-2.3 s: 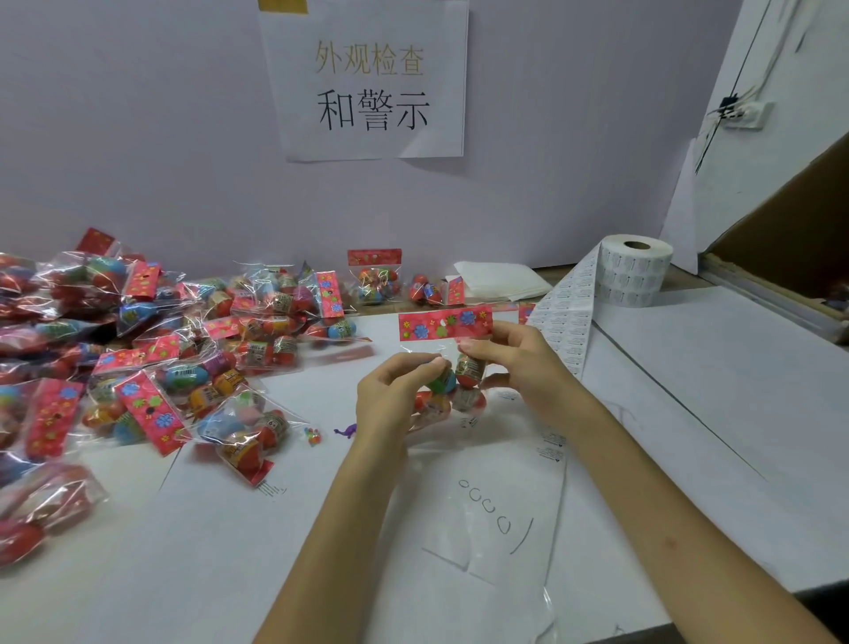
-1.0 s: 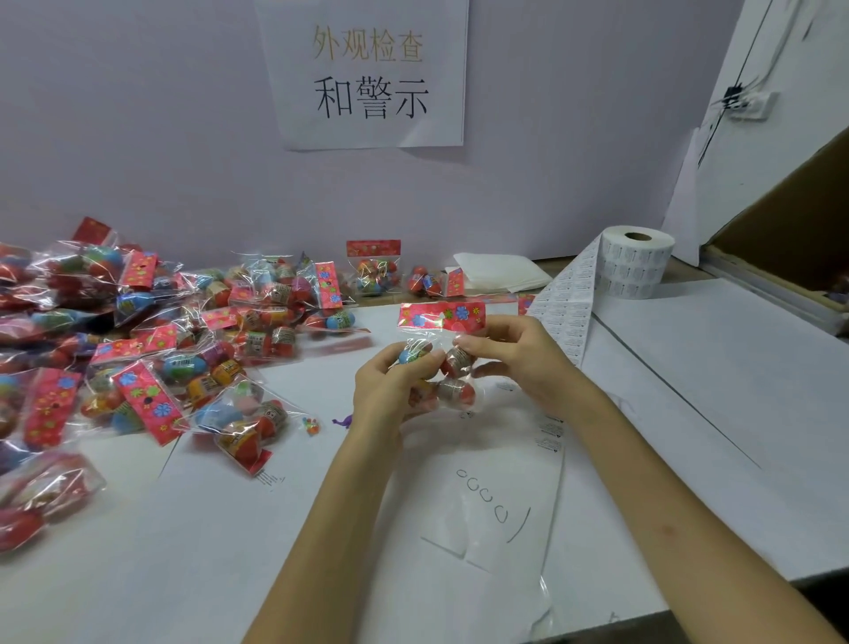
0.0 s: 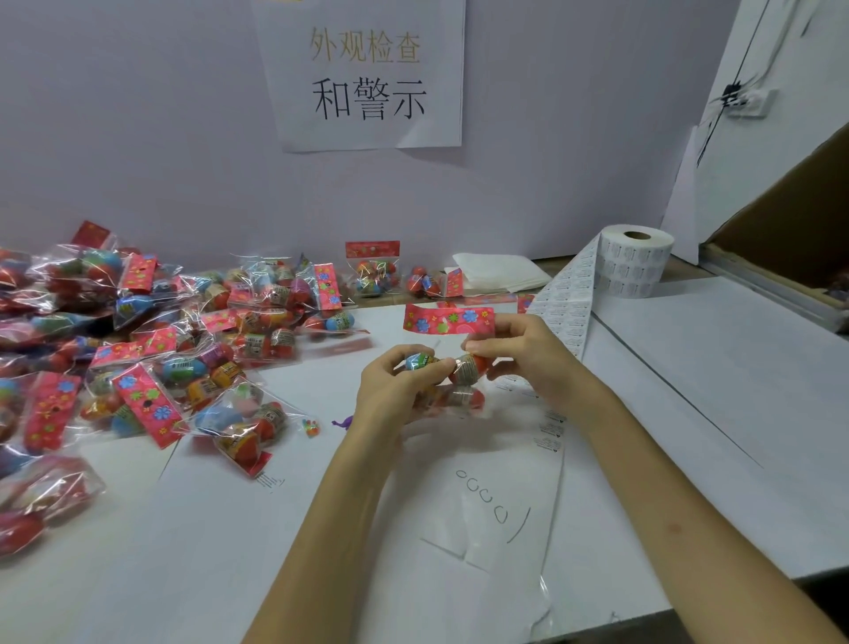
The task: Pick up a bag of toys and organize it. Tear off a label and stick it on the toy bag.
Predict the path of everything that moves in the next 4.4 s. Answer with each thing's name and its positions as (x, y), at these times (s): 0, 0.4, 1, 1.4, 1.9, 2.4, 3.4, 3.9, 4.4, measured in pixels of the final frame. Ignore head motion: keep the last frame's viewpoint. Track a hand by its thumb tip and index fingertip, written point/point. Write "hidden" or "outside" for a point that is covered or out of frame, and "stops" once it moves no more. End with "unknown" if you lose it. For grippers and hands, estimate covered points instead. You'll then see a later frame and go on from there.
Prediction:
clear bag of toy eggs with red header: (448, 361) (437, 361) (464, 319) (443, 343) (451, 337) (428, 331) (433, 343) stops
white label backing strip trailing from roll: (531, 422) (531, 422) (531, 422) (531, 422) (531, 422) (531, 422) (529, 399) (526, 409) (481, 332)
left hand: (457, 366)/(438, 356) (437, 346)/(426, 360) (459, 339)/(434, 317) (437, 355)/(430, 335) (456, 360)/(441, 348) (436, 349)/(424, 342) (507, 410)/(470, 410) (499, 355)/(515, 378) (494, 343)/(515, 352)
right hand: (462, 347)/(462, 344) (454, 352)/(451, 352) (483, 306)/(476, 313) (478, 314)/(475, 308) (466, 323)/(464, 326) (446, 350)/(444, 329) (530, 461)/(530, 403) (541, 426)/(550, 416) (491, 349)/(472, 349)

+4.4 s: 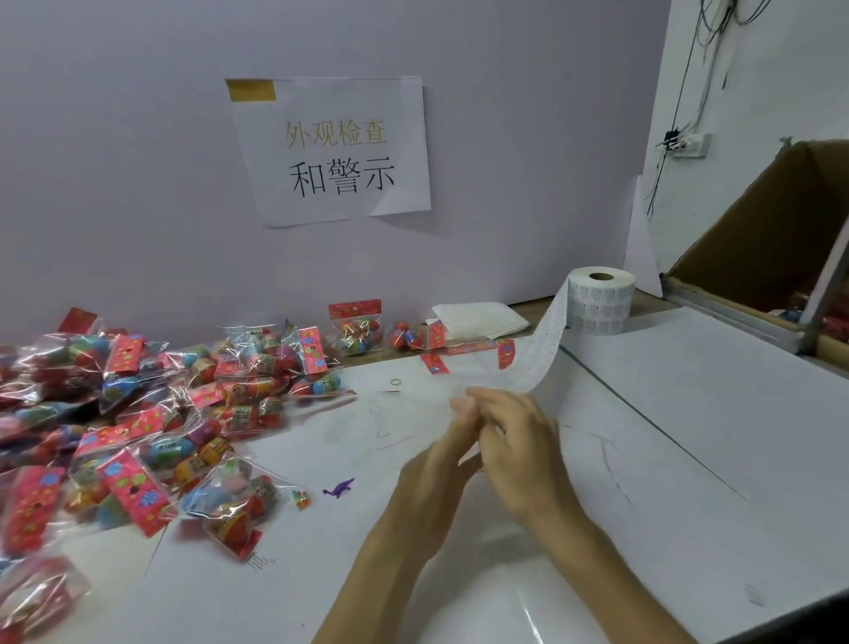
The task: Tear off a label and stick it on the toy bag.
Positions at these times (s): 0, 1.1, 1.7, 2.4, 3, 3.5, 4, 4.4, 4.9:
clear bag of toy eggs with red header: (411, 409) (411, 409) (411, 409) (411, 409) (411, 409) (411, 409) (378, 385) (353, 390) (333, 390)
white label backing strip trailing from roll: (458, 392) (412, 395) (421, 391) (445, 480) stops
small white label: hidden hidden (463, 400) (461, 380) (442, 398) (463, 338) (432, 321) (425, 336) (401, 379)
left hand: (472, 399)/(495, 404) (439, 409)/(449, 397) (448, 411)/(455, 403) (423, 382)/(446, 392) (444, 396)/(448, 397) (392, 419)/(379, 409) (400, 397)/(397, 392) (393, 390)/(386, 386) (377, 388)/(366, 384)
right hand: (470, 405)/(453, 405) (446, 408)/(453, 396) (473, 387)/(470, 394) (475, 378)/(477, 376) (448, 406)/(449, 393) (452, 377)/(466, 343) (415, 377)/(438, 326) (437, 360)/(433, 344) (418, 374)/(406, 385)

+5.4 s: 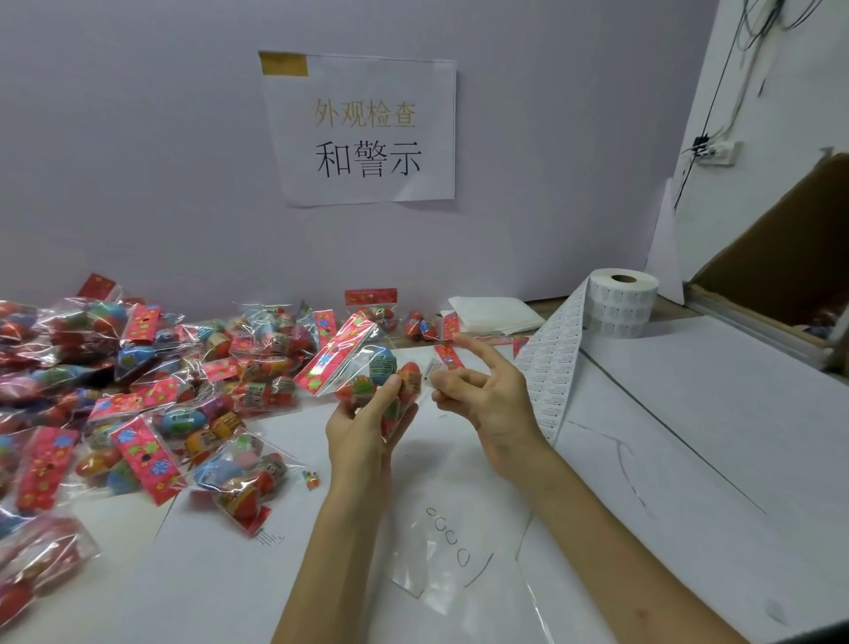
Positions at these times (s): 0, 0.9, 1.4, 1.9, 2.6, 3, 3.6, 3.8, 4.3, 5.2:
clear bag of toy eggs with red header: (369, 372) (379, 375) (381, 372) (381, 372) (381, 372) (394, 372) stops
small white label: (436, 368) (427, 383) (431, 382) (431, 381) (431, 383) (440, 393) (439, 397) (441, 396) (438, 385) (445, 391)
left hand: (400, 379)/(389, 370) (407, 380)/(401, 372) (427, 392)/(406, 376) (432, 383)/(410, 372) (428, 389)/(406, 379) (439, 394)/(428, 375) (435, 395)/(428, 378) (434, 388)/(429, 378) stops
right hand: (432, 375)/(445, 342) (428, 376)/(447, 346) (434, 376)/(452, 353) (434, 376)/(451, 356) (461, 352)/(461, 353) (436, 378)/(438, 381) (433, 377)/(438, 379) (436, 377)/(440, 383) (441, 375)/(437, 381) (445, 362)/(437, 376)

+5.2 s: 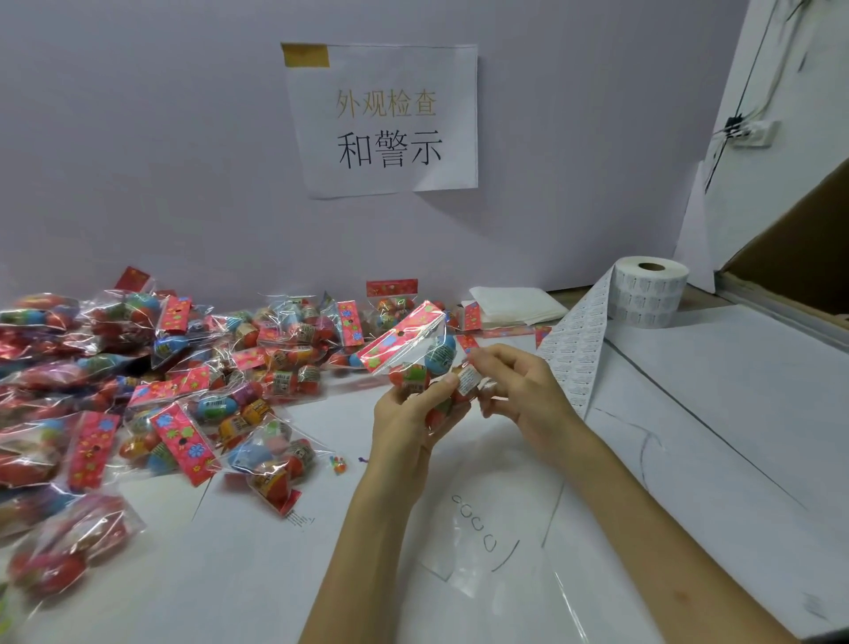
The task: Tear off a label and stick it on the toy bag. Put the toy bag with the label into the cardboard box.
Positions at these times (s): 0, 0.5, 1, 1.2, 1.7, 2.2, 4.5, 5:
clear bag of toy eggs with red header: (422, 356) (446, 364) (468, 387) (461, 390) (458, 392) (477, 362) hidden hidden
small white label: (468, 380) (487, 392) (501, 419) (492, 425) (485, 423) (477, 396) hidden hidden
left hand: (455, 375)/(450, 364) (476, 386)/(461, 376) (476, 368)/(472, 380) (451, 372)/(463, 385) (444, 369)/(459, 381) (447, 366)/(456, 374) (506, 447)/(472, 416) unknown
right hand: (468, 351)/(461, 364) (475, 340)/(464, 347) (473, 360)/(474, 370) (468, 363)/(467, 373) (466, 377)/(459, 375) (492, 341)/(484, 345) (569, 311)/(559, 306) (262, 438)/(297, 414)

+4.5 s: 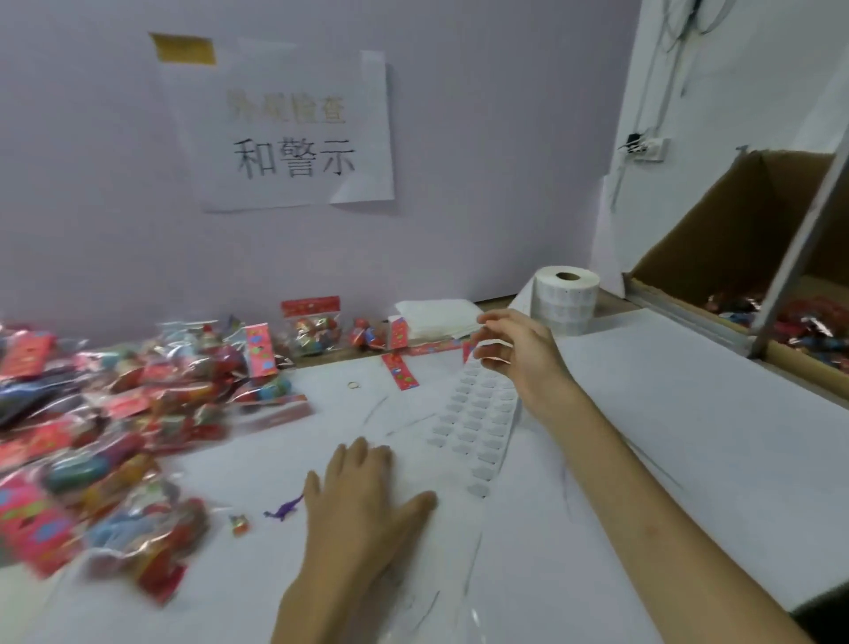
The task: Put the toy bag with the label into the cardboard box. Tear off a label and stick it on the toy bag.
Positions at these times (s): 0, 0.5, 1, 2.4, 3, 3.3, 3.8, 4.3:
clear bag of toy eggs with red header: (146, 534) (146, 534) (288, 362) (344, 421) stops
white label backing strip trailing from roll: (467, 445) (467, 445) (467, 445) (455, 464) (456, 474) (463, 473) (462, 481) (455, 549)
small white label: hidden hidden hidden hidden hidden (503, 449) (500, 455) (483, 331)
right hand: (489, 329)/(478, 326) (129, 511)/(187, 469) (292, 332)/(321, 327) (463, 480)/(484, 460) (484, 465)/(494, 468) (500, 441)/(508, 450) (495, 453)/(500, 462) (488, 314)/(487, 329)

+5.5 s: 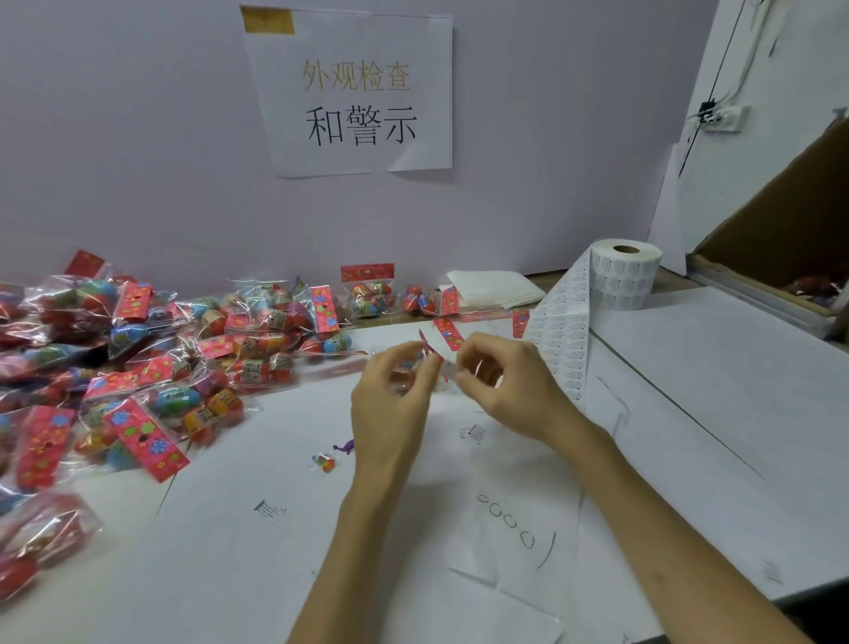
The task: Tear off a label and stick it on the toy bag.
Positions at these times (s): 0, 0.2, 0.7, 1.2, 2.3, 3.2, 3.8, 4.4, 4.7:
clear bag of toy eggs with red header: (414, 359) (414, 359) (414, 359) (409, 365) (444, 385) (427, 372) stops
small white label: (448, 369) (444, 369) (452, 349) hidden (459, 305) (484, 281) (453, 316) (463, 309) (463, 309)
left hand: (430, 355)/(430, 348) (437, 365)/(440, 363) (439, 361)/(431, 347) (362, 384)/(359, 367) (446, 378)/(440, 388) (431, 362)/(423, 363) (446, 367)/(424, 366) (453, 398)/(437, 381) (455, 394)/(439, 375)
right hand: (448, 369)/(461, 375) (447, 365)/(448, 342) (454, 347)/(458, 352) (413, 357)/(446, 328) (445, 363)/(456, 315) (475, 313)/(478, 292) (443, 352)/(451, 322) (445, 345)/(457, 314) (442, 346)/(458, 318)

